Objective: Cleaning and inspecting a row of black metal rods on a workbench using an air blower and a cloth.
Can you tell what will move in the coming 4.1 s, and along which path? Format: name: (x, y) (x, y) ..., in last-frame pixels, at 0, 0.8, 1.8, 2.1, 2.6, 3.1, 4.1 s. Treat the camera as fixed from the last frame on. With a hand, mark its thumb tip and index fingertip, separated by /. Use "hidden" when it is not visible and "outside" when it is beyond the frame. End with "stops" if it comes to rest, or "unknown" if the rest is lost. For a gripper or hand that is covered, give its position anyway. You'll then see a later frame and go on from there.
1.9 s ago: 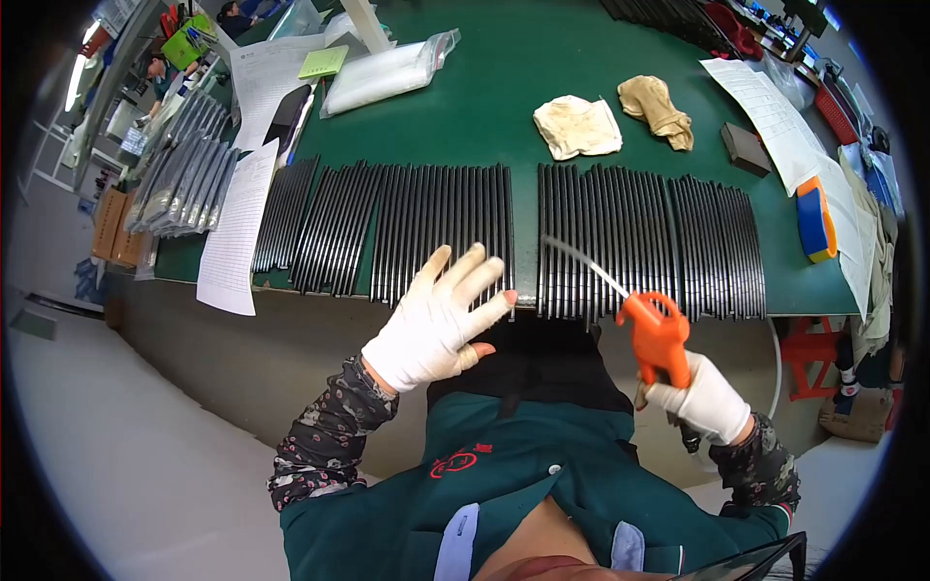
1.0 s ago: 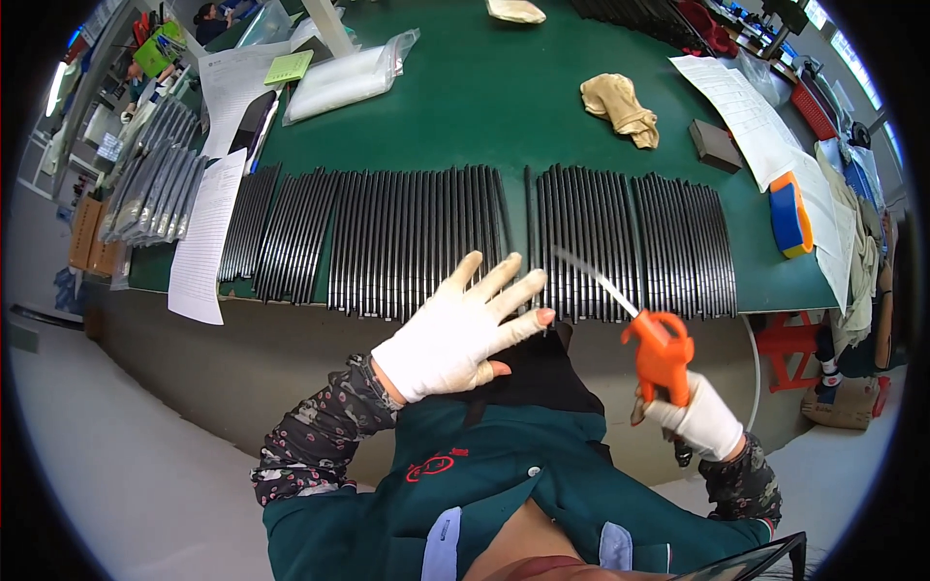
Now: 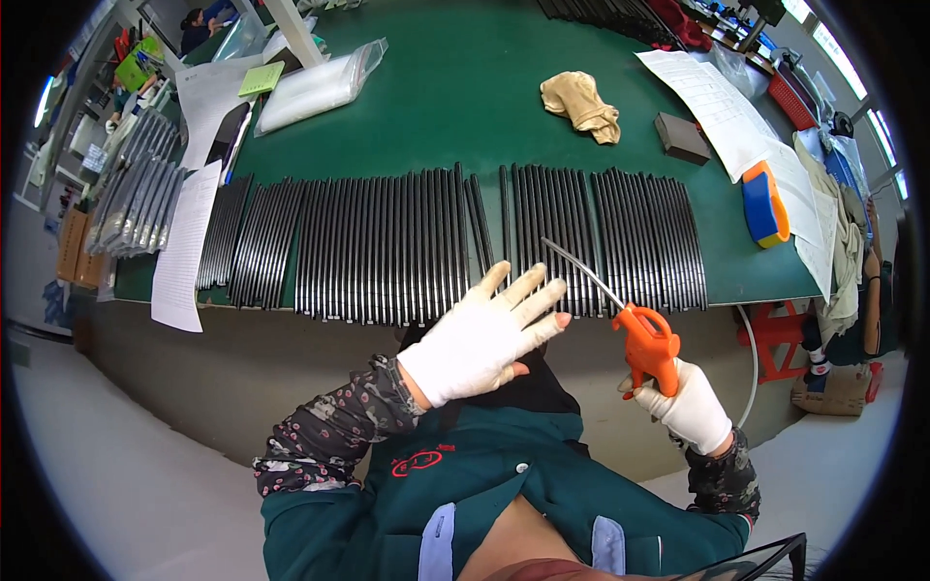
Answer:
orange air blow gun: (650, 346) (631, 305) (723, 292) (710, 312) (683, 316) (665, 328) (699, 353)
row of black metal rods: (450, 244) (430, 245) (453, 245) (466, 243) (461, 245) (464, 242) (470, 234)
left hand: (517, 369)/(561, 320) (503, 360)/(538, 316) (606, 364)/(645, 301) (546, 360)/(582, 290) (540, 377)/(585, 324) unknown
right hand: (635, 395)/(631, 382) (650, 353)/(647, 329) (702, 346)/(695, 318) (697, 362)/(695, 347) (684, 364)/(684, 340) (670, 373)/(666, 350) (684, 397)/(671, 377)

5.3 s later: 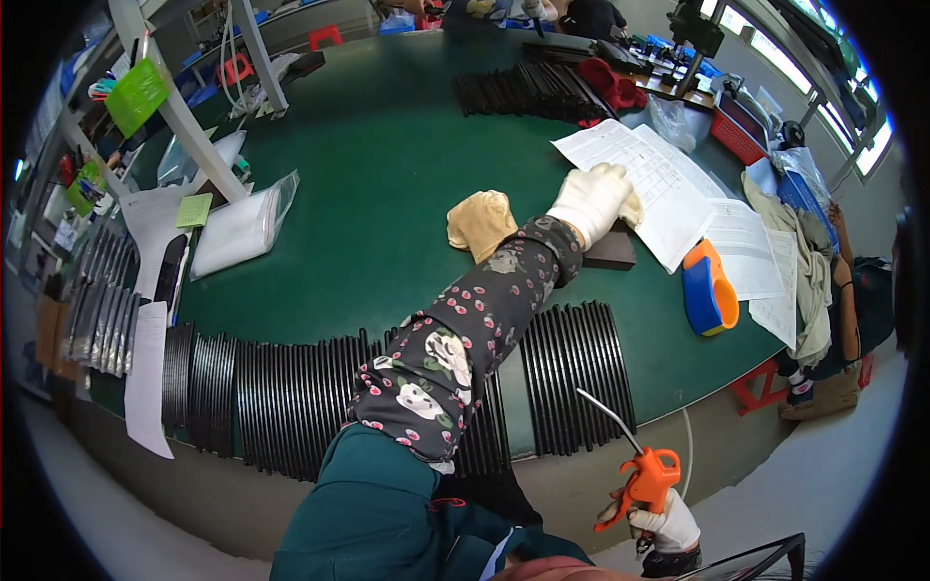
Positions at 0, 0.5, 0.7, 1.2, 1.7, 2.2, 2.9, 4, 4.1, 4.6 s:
orange air blow gun: (651, 478) (645, 470) (631, 470) (604, 517) (591, 508) (587, 503) (579, 517) (625, 529) (630, 528) (619, 514)
folded white cloth: (629, 206) (530, 257) stops
row of black metal rods: (356, 404) (356, 404) (356, 404) (396, 424) (394, 424) (391, 423) (391, 425) (431, 422) (434, 422) (420, 426)
left hand: (617, 198)/(622, 189) (443, 245)/(454, 210) (345, 242)/(352, 205) (478, 357)/(507, 318) (483, 355)/(507, 321) (485, 353)/(510, 321) (486, 358)/(507, 320) (539, 397)/(574, 350) (529, 400)/(565, 353) (523, 358)/(552, 324)
right hand: (628, 516)/(618, 494) (624, 508)/(615, 484) (608, 520)/(599, 485) (578, 552)/(581, 538) (581, 543)/(592, 522) (574, 536)/(584, 516) (571, 548)/(579, 525) (606, 557)/(604, 540) (609, 556)/(607, 540) (611, 538)/(614, 519)

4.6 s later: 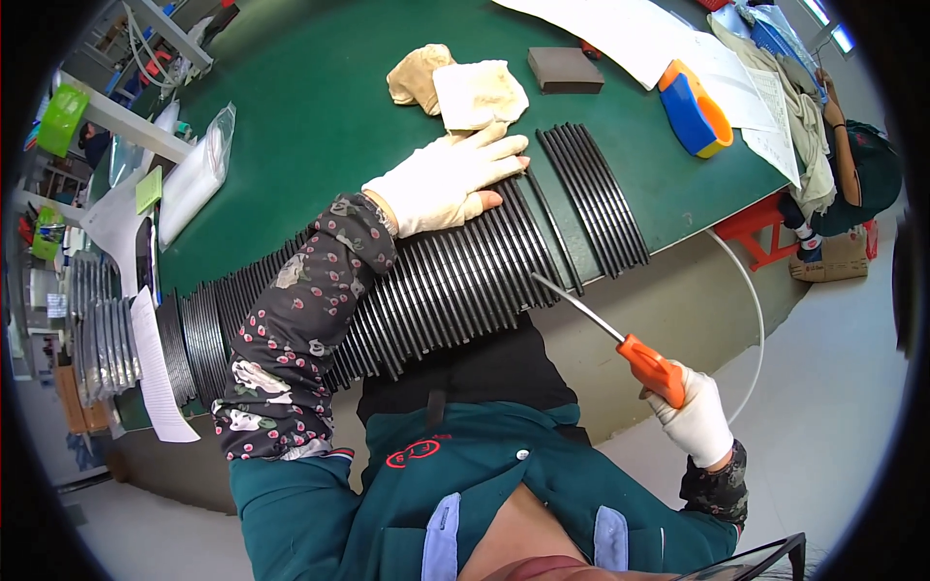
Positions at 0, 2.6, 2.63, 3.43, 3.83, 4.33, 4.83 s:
orange air blow gun: (651, 367) (695, 345) (702, 341) (666, 343) (671, 332) (701, 326) (640, 212)
row of black metal rods: (400, 298) (437, 279) (437, 279) (428, 285) (426, 288) (426, 256) (426, 256)
left hand: (500, 203)/(523, 161) (549, 191)/(569, 152) (550, 192)/(569, 154) (554, 195)/(569, 149) (535, 186)/(555, 145) (506, 217)/(526, 132) (221, 352)/(215, 311)
right hand: (649, 397)/(648, 375) (687, 378)/(687, 360) (686, 378)/(688, 359) (655, 378)/(650, 357) (661, 365)/(662, 344) (684, 327)/(671, 330) (612, 215)/(610, 219)

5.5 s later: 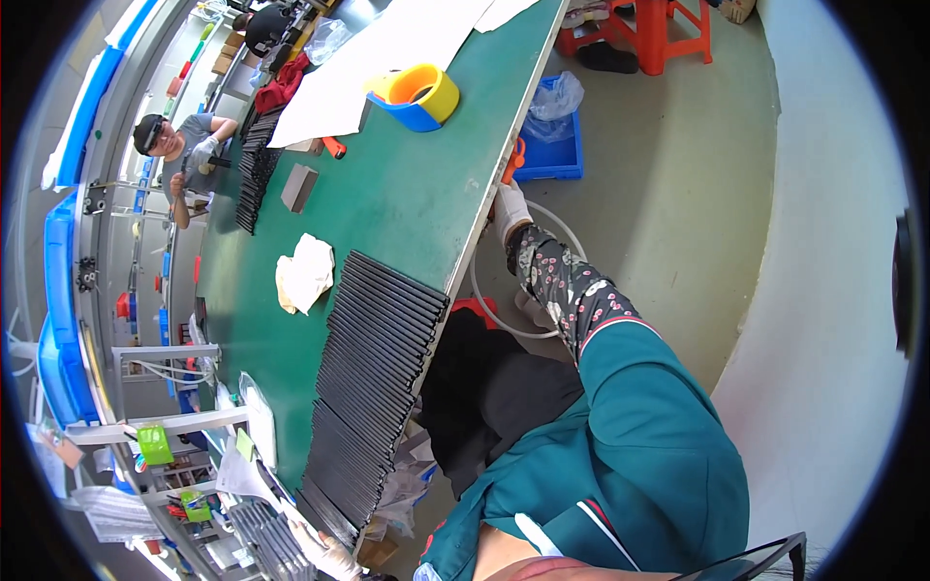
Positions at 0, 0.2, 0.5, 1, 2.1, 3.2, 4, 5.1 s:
orange air blow gun: (516, 157) (510, 179) (501, 209) hidden hidden hidden hidden hidden
folded white cloth: (310, 272) (310, 272) (310, 272) (310, 272) (310, 272) (344, 369) (365, 467) (367, 502)
row of black metal rods: (363, 385) (363, 385) (363, 385) (363, 385) (370, 426) (375, 435) (383, 439) (364, 431)
left hand: (310, 537)/(290, 525) (315, 535)/(292, 519) (327, 539)/(303, 526) (354, 542)/(332, 535) (440, 449)/(384, 419) (463, 459)/(441, 429) (463, 447)/(455, 426) (451, 466)/(445, 473)
right hand: (488, 175)/(487, 175) (485, 199)/(485, 197) (488, 222)/(492, 218) (545, 196)/(539, 193) (361, 300)/(321, 271) (381, 401)/(344, 365) (420, 489)/(384, 482) (406, 499)/(368, 512)

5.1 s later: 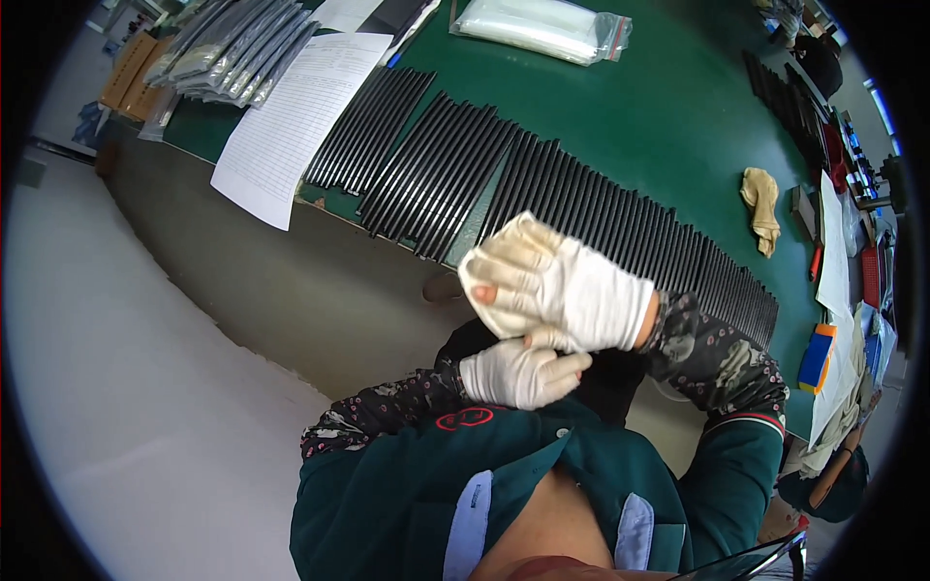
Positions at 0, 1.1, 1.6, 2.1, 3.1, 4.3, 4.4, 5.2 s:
folded white cloth: (504, 273) (408, 201) (396, 223) (475, 271) (596, 360) (684, 297) (692, 247) (599, 282)
left hand: (568, 375)/(564, 375) (354, 255)/(353, 243) (361, 258)/(360, 248) (366, 265)/(366, 254) (318, 254)/(318, 237) (605, 401)/(647, 386) (589, 410)/(648, 388) (584, 416)/(640, 396)
right hand: (518, 331)/(480, 273) (424, 260)/(391, 195) (413, 289)/(376, 229) (506, 295)/(463, 291) (588, 380)/(573, 365) (656, 363)/(657, 295) (658, 298)/(673, 233) (581, 351)/(570, 282)

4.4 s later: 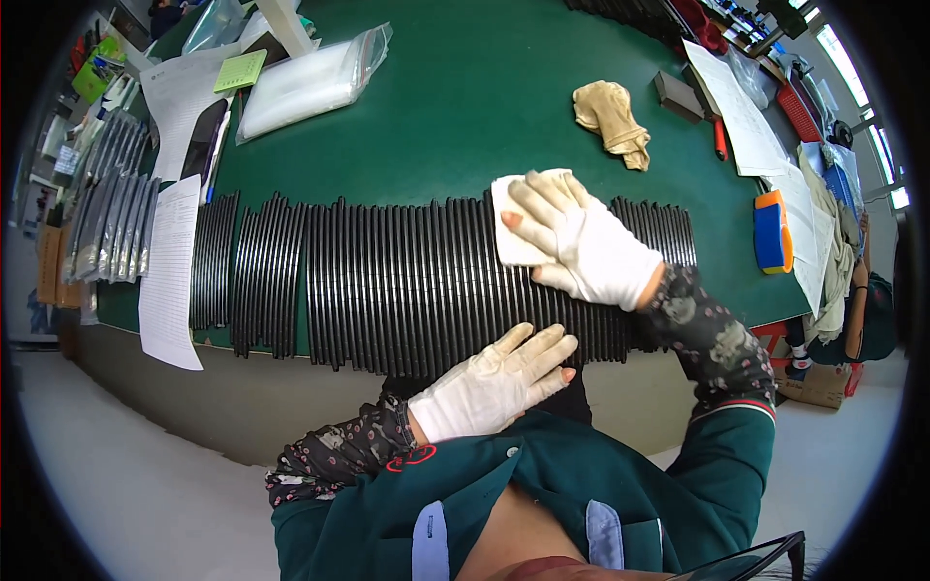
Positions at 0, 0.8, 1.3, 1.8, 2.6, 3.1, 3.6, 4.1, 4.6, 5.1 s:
folded white cloth: (529, 218) (438, 308) (500, 203) (585, 239) (579, 195) (623, 204) (612, 292) (730, 243) (678, 285) (678, 302)
row of black metal rods: (448, 283) (448, 283) (448, 283) (448, 283) (448, 283) (465, 282) (466, 287) (535, 269) (543, 309) (543, 304)
left hand: (520, 413)/(569, 370) (521, 420)/(565, 380) (520, 419)/(565, 378) (551, 410)/(605, 377) (556, 407)/(603, 376) (614, 363)/(646, 325) (607, 368)/(629, 341) (615, 349)/(678, 305) (659, 254)/(681, 238) (655, 254)/(679, 239)
right hand: (528, 282)/(513, 210) (464, 372)/(418, 316) (528, 231)/(496, 195) (578, 306)/(559, 231) (603, 211)/(583, 188) (624, 224)/(610, 194) (633, 319)/(610, 312) (748, 242)/(736, 224) (677, 313)/(676, 279) (657, 364)/(665, 294)

